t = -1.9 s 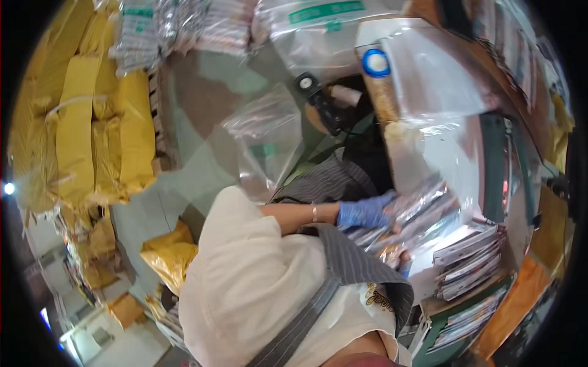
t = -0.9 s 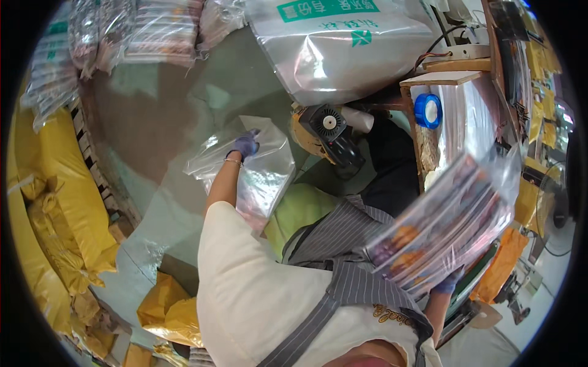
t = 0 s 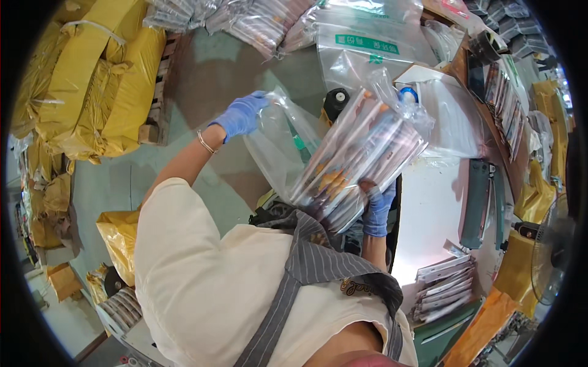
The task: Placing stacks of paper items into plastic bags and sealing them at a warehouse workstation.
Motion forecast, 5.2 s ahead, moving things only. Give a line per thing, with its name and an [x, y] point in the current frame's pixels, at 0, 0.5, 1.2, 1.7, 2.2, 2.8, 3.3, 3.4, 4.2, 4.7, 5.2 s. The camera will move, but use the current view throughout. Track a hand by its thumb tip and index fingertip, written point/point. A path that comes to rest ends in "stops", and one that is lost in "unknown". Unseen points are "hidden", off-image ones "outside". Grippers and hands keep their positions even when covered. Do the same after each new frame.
plastic-wrapped bundle of paper sleeves: [360, 154] [338, 128] [398, 165] [423, 241] [383, 218] [479, 200] [395, 85] [351, 86] hidden hidden hidden
large clear bag with green print: [285, 147] [304, 117] [361, 153] [457, 267] [437, 266] [484, 249] [438, 182] [351, 126] hidden hidden hidden
stack of long paper sleeves: [446, 284] [446, 284] [446, 284] [446, 284] [446, 284] [446, 284] [446, 284] [446, 284] [442, 289] [409, 266] [472, 291]
left hand: [260, 119]/[271, 102] [300, 64]/[316, 59] [365, 113]/[379, 105] [463, 235]/[469, 230] [453, 296]/[456, 296] [394, 225]/[391, 217] [341, 232]/[340, 230] [332, 176]/[332, 180] [453, 298]/[459, 278] [387, 267]/[396, 253] [469, 287]/[489, 255]
right hand: [366, 183]/[383, 162] [349, 191]/[375, 165] [394, 221]/[419, 199] [419, 252]/[427, 251] [417, 220]/[422, 222] [495, 253]/[498, 243] [437, 102]/[433, 90] [344, 91]/[347, 82] [457, 302]/[444, 298] [404, 283]/[412, 277] [450, 307]/[489, 305]

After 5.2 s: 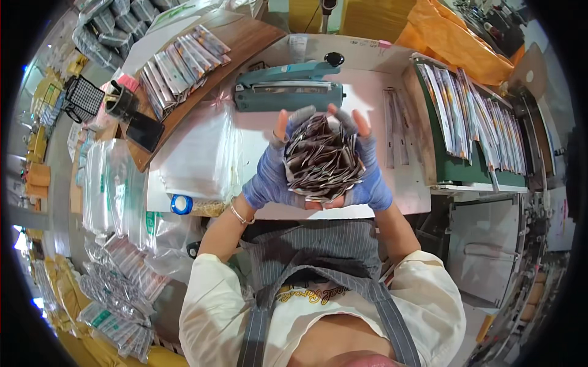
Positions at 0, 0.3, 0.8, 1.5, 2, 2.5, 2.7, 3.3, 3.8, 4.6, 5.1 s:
stack of long paper sleeves: [322, 161] [293, 197] [295, 238] [292, 238] [292, 250] [244, 150] [240, 127] [249, 140] [306, 156] [273, 143] [273, 143]
small clear plastic bag: hidden hidden [205, 154] [235, 164] [260, 180] [252, 146] [248, 116] [254, 125] [308, 147] [269, 142] [269, 142]
teal heat sealer: [289, 89] [289, 89] [289, 89] [289, 89] [289, 89] [289, 89] [289, 89] [289, 89] [277, 85] [291, 87] [291, 87]
loose pile of long paper sleeves: [397, 127] [397, 127] [397, 127] [397, 127] [397, 127] [397, 127] [397, 127] [397, 127] [397, 127] [381, 129] [376, 127]
left hand: [307, 178]/[299, 109] [305, 186]/[318, 153] [201, 156]/[196, 157] [232, 191]/[219, 171] [273, 244]/[278, 232] [233, 139]/[238, 126] [204, 78]/[201, 70] [291, 144]/[274, 113] [298, 114]/[298, 111] [354, 125]/[351, 109] [355, 117]/[346, 115]
right hand: [331, 206]/[356, 109] [305, 168]/[299, 134] [291, 183]/[287, 189] [283, 185]/[277, 188] [286, 218]/[289, 191] [293, 136]/[290, 136] [288, 91]/[292, 88] [273, 99]/[276, 84] [319, 38]/[319, 37] [355, 147]/[360, 138] [434, 142]/[439, 144]

